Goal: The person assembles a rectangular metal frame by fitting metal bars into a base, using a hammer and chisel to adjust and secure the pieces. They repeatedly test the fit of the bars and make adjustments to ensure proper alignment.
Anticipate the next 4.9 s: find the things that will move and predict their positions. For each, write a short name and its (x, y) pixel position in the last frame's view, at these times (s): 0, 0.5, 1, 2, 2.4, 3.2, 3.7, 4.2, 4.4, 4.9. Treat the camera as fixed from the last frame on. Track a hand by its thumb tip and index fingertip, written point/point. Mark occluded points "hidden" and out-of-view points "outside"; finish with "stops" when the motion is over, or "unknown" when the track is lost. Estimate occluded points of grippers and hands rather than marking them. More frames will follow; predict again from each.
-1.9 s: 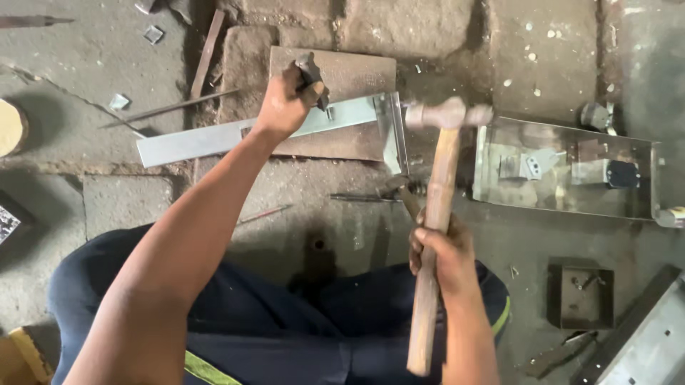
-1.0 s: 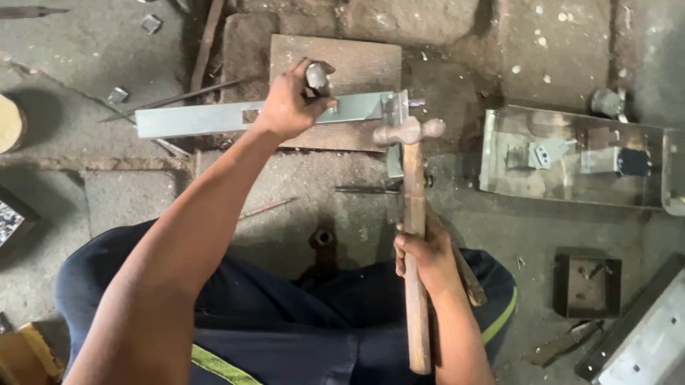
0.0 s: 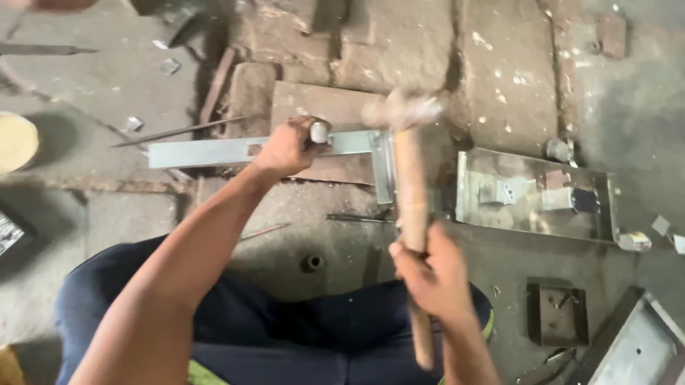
L-shaped silver metal bar: (270, 149) (270, 149) (270, 149) (270, 149) (270, 149) (270, 149) (291, 141) (293, 143) (295, 146) (305, 141)
large ball-peen hammer with long wooden handle: (411, 203) (389, 220) (342, 299) (346, 289) stops
short thick steel chisel: (319, 134) (312, 105) (325, 114) (294, 98) (315, 87) (328, 107) (325, 109) (321, 111) stops
thin steel punch: (359, 218) (359, 218) (359, 218) (401, 187) (421, 172) (425, 171) (398, 111) (390, 124) (406, 142) (478, 211)
left hand: (327, 147)/(325, 125) (326, 129)/(323, 111) (342, 122)/(333, 103) (304, 103)/(284, 95) (326, 91)/(315, 85) (334, 104)/(323, 75) (346, 139)/(343, 123) (355, 133)/(354, 117) (356, 165)/(351, 124) (355, 137)/(356, 120)
right hand: (397, 247)/(403, 230) (375, 257)/(379, 242) (336, 284)/(344, 298) (374, 234)/(374, 217) (412, 191)/(410, 184) (410, 178)/(413, 171) (389, 121)/(391, 114) (389, 133)/(392, 127) (406, 147)/(412, 140) (461, 213)/(466, 208)

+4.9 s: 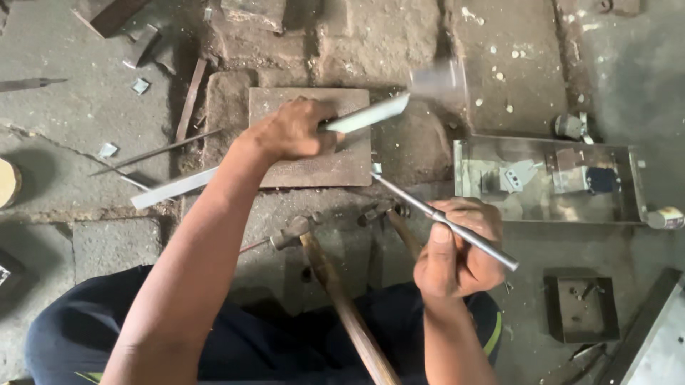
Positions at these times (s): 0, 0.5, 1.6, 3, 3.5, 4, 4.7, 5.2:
L-shaped silver metal bar: (276, 148) (263, 150) (226, 152) (237, 151) (267, 196) (295, 234) outside hidden
small hammer with short wooden handle: (410, 242) (410, 242) (410, 242) (428, 146) (413, 232) (367, 228) stops
thin steel punch: (444, 220) (414, 173) (341, 109) hidden (342, 185) stops
left hand: (333, 137)/(334, 118) (321, 134)/(320, 130) (340, 131)/(332, 129) (340, 129)/(334, 124) (334, 167)/(353, 138) (306, 169)/(294, 160) (381, 285)/(374, 268) (302, 214)/(318, 176)
right hand: (441, 214)/(446, 209) (409, 173)/(410, 166) (388, 197)/(410, 181) (410, 188)/(411, 167) (411, 222)/(402, 223) (401, 224)/(414, 207) (416, 275)/(430, 263) (360, 267)/(368, 249)

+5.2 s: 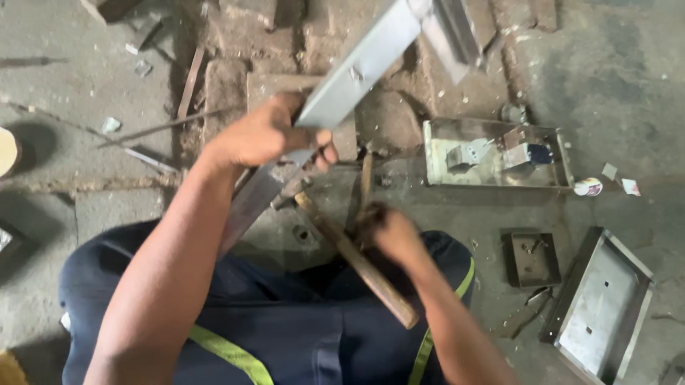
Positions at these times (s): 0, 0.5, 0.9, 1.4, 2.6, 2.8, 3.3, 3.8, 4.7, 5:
L-shaped silver metal bar: (312, 128) (308, 131) (329, 140) (324, 139) (337, 152) (296, 104) (257, 143) (263, 147) (267, 145) (268, 144)
small hammer with short wooden handle: (366, 187) (417, 182) (474, 166) (406, 219) (490, 198) (453, 220) (381, 144) (345, 121) (356, 117) (357, 113)
left hand: (325, 136)/(332, 117) (325, 142)/(327, 128) (329, 167)/(343, 139) (314, 169)/(347, 128) (330, 172)/(355, 138) (301, 130)/(298, 89) (290, 139)/(267, 102) (298, 140)/(275, 99) stops
right hand: (358, 224)/(362, 212) (409, 205)/(405, 201) (474, 226)/(448, 218) (420, 232)/(427, 205) (495, 238)/(477, 206) (455, 235)/(450, 219) (382, 180)/(392, 138) (343, 153)/(348, 119) (353, 152)/(358, 123) (354, 152)/(360, 125)

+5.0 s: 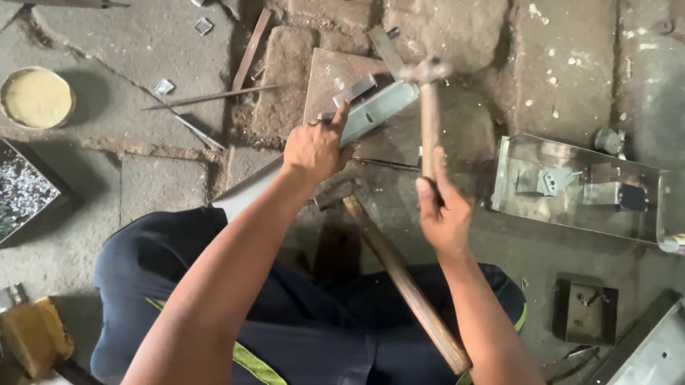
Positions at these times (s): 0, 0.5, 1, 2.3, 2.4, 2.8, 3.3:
L-shaped silver metal bar: (318, 148) (305, 139) (299, 127) (305, 131) (305, 121) (299, 133) (303, 134)
small hammer with short wooden handle: (430, 144) (410, 158) (397, 161) (416, 159) (411, 156) (392, 158) (393, 166)
right hand: (413, 182)/(426, 154) (406, 185)/(413, 156) (405, 194)/(410, 166) (413, 189)/(418, 163) (412, 191)/(415, 166) (404, 192)/(409, 166) (398, 195)/(404, 166)

